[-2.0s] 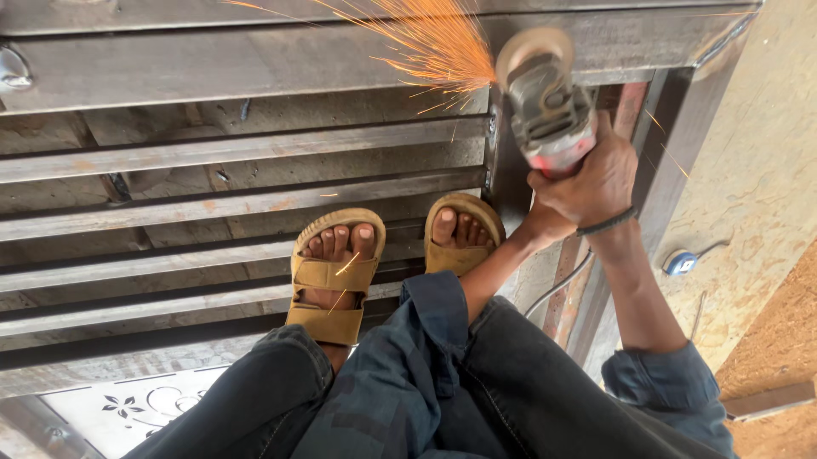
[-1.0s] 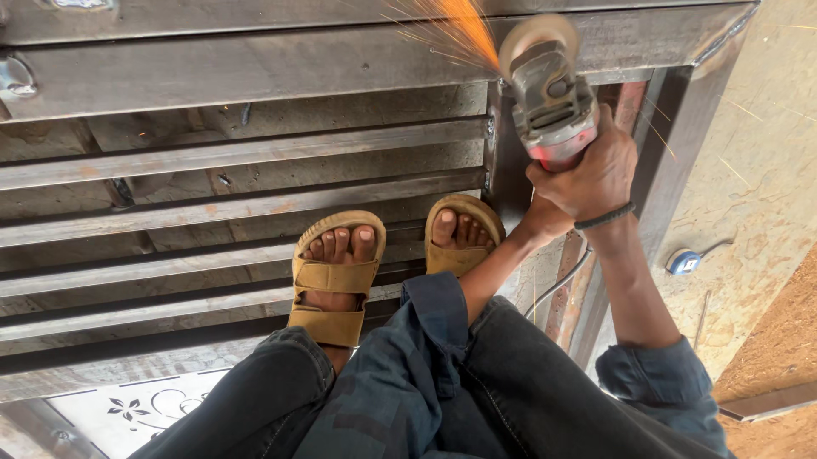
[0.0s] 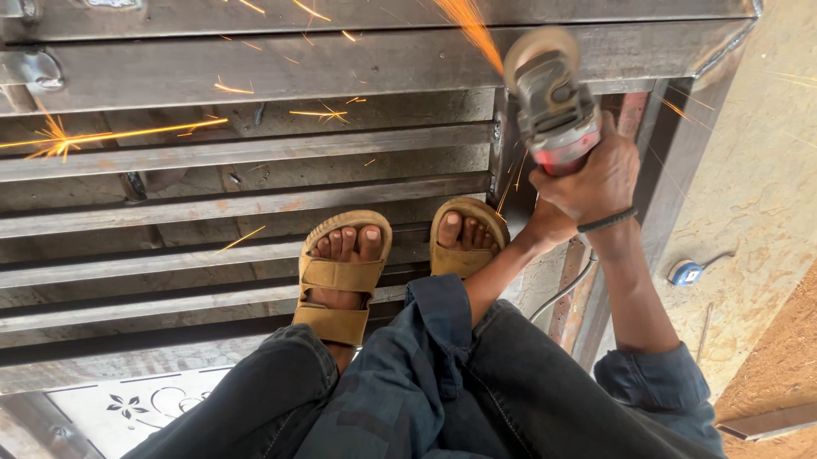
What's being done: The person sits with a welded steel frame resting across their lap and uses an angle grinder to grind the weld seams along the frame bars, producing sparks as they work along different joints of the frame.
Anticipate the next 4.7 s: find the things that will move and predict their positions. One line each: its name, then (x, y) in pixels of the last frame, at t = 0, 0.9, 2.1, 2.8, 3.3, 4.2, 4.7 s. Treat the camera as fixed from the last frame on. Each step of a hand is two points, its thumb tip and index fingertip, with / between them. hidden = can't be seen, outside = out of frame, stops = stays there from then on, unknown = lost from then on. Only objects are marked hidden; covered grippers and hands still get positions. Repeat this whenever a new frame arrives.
red and grey angle grinder: (559, 130) (605, 155) (560, 148) (541, 145) (543, 144) (543, 152) (558, 154)
left hand: (627, 213)/(619, 159) (618, 258)/(603, 210) (570, 253)/(562, 213) (567, 247)/(558, 217) (565, 247)/(556, 210) (570, 250)/(560, 202) (571, 254)/(565, 214)
right hand: (537, 166)/(580, 121) (566, 184)/(601, 155) (524, 175)/(567, 158) (513, 174)/(557, 153) (515, 171)/(561, 152) (516, 185)/(564, 160) (526, 182)/(571, 166)

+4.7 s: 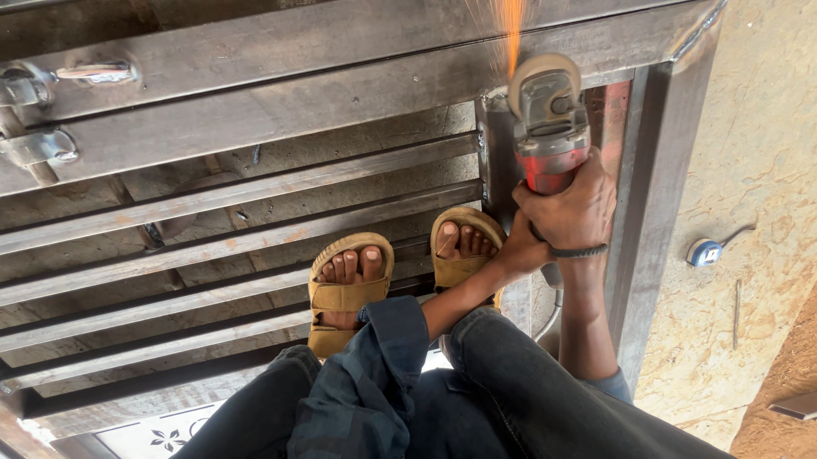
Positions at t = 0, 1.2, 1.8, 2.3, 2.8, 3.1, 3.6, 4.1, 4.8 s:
red and grey angle grinder: (553, 150) (554, 150) (534, 154) (533, 152) (553, 145) (540, 152) (598, 151) (588, 154) (572, 149)
left hand: (581, 248)/(571, 208) (584, 244)/(572, 201) (581, 244)/(567, 197) (583, 245)/(568, 193) (585, 247)/(576, 209) (584, 247)/(565, 193) (592, 267)/(587, 212) (591, 267)/(583, 216) (597, 251)/(584, 190)
right hand: (523, 184)/(566, 162) (518, 185)/(561, 156) (513, 190)/(554, 157) (510, 189)/(549, 155) (520, 180)/(563, 154) (515, 190)/(553, 156) (552, 180)/(590, 158) (545, 186)/(584, 162) (539, 182)/(579, 156)

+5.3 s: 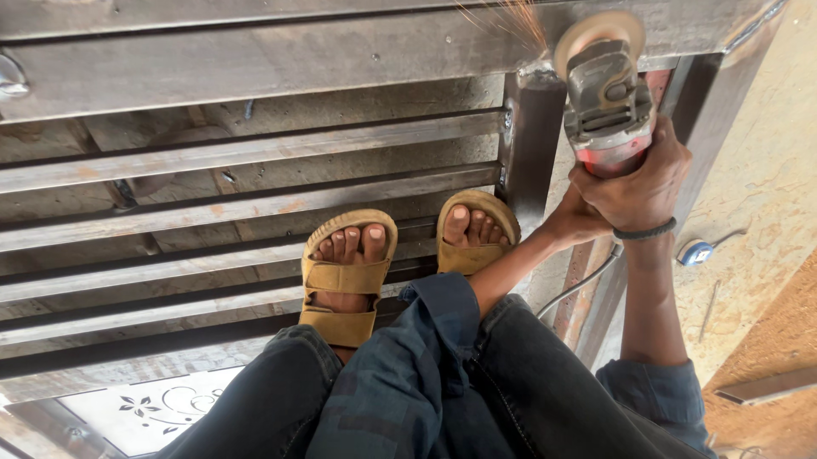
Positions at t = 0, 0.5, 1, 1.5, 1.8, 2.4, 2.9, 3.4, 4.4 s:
left hand: (643, 215)/(638, 147) (641, 216)/(632, 139) (623, 172)/(641, 139) (633, 198)/(634, 136) (632, 207)/(631, 138) (636, 205)/(628, 136) (628, 210)/(639, 133) (612, 157)/(646, 160) (632, 191)/(635, 146)
right hand: (576, 163)/(623, 125) (577, 160)/(612, 114) (575, 159)/(610, 115) (571, 161)/(609, 113) (570, 159)/(610, 113) (568, 158)/(608, 109) (584, 166)/(631, 130) (584, 167)/(628, 139) (578, 161)/(613, 119)

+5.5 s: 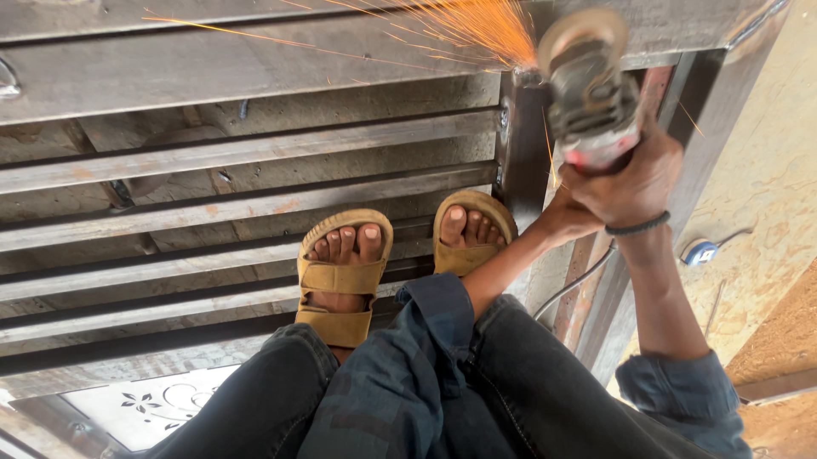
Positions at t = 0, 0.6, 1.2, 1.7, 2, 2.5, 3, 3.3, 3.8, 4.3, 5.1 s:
red and grey angle grinder: (596, 125) (596, 118) (596, 116) (589, 119) (590, 116) (581, 126) (588, 120) (584, 123) (592, 119) (591, 115) (580, 119)
left hand: (631, 220)/(633, 144) (621, 220)/(623, 142) (623, 216)/(634, 143) (615, 201)/(630, 138) (623, 205)/(635, 144) (623, 221)/(639, 155) (630, 202)/(638, 144) (631, 217)/(639, 150) (626, 218)/(639, 154) stops

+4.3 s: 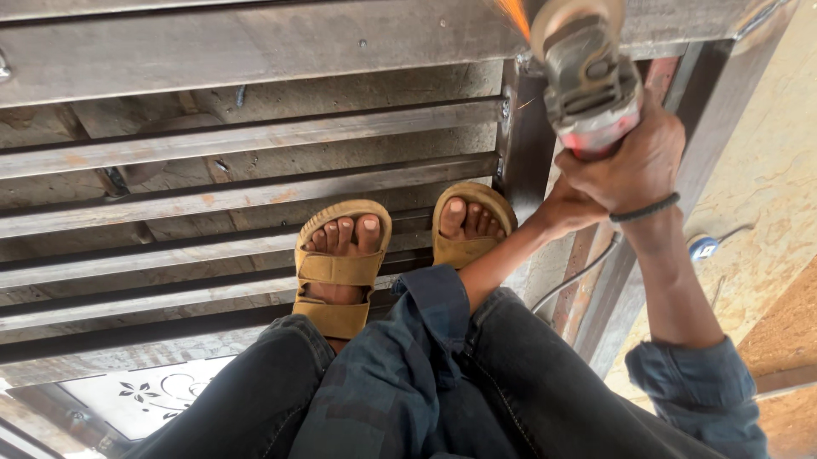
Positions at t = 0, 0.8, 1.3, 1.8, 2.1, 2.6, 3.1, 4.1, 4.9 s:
red and grey angle grinder: (594, 107) (582, 112) (575, 115) (581, 110) (581, 111) (588, 110) (652, 129) (588, 126) (573, 122)
left hand: (622, 219)/(634, 141) (623, 213)/(632, 143) (622, 213)/(633, 143) (624, 210)/(631, 140) (629, 207)/(639, 142) (632, 214)/(642, 148) (639, 241)/(645, 149) (625, 240)/(598, 157) (618, 231)/(585, 155)
right hand: (560, 150)/(608, 94) (554, 153)/(602, 97) (552, 153)/(596, 90) (552, 154)/(600, 88) (552, 155)/(599, 94) (556, 152)/(599, 100) (599, 156)/(646, 126) (555, 163)/(591, 132) (545, 161)/(590, 128)

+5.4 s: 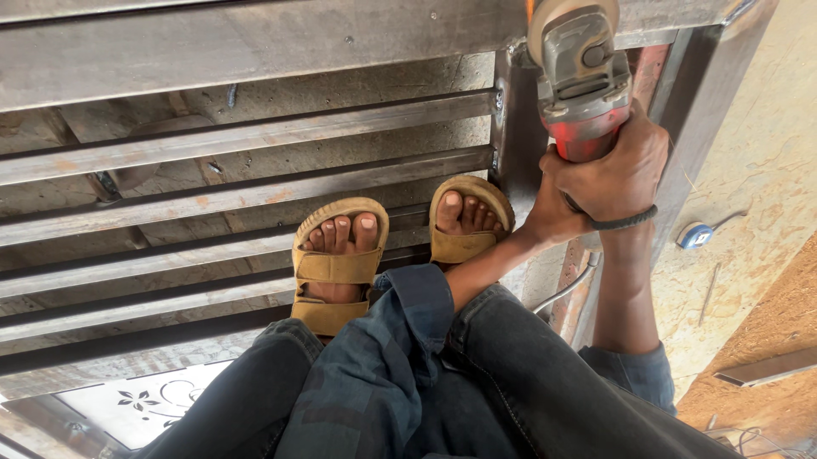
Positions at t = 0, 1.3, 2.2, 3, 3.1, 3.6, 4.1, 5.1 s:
red and grey angle grinder: (583, 107) (580, 118) (557, 118) (617, 123) (640, 131) (596, 129) (565, 118) (591, 117)
left hand: (615, 217)/(589, 151) (602, 234)/(586, 176) (596, 228)/(580, 169) (611, 239)/(603, 180) (613, 250)/(609, 183) (602, 243)/(585, 179) (596, 232)/(570, 169) (609, 223)/(584, 152)
right hand: (545, 152)/(585, 116) (547, 151)/(592, 134) (530, 156)/(572, 125) (571, 153)/(612, 130) (587, 160)/(623, 142) (558, 164)/(597, 147) (533, 159)/(579, 133) (557, 149)/(600, 123)

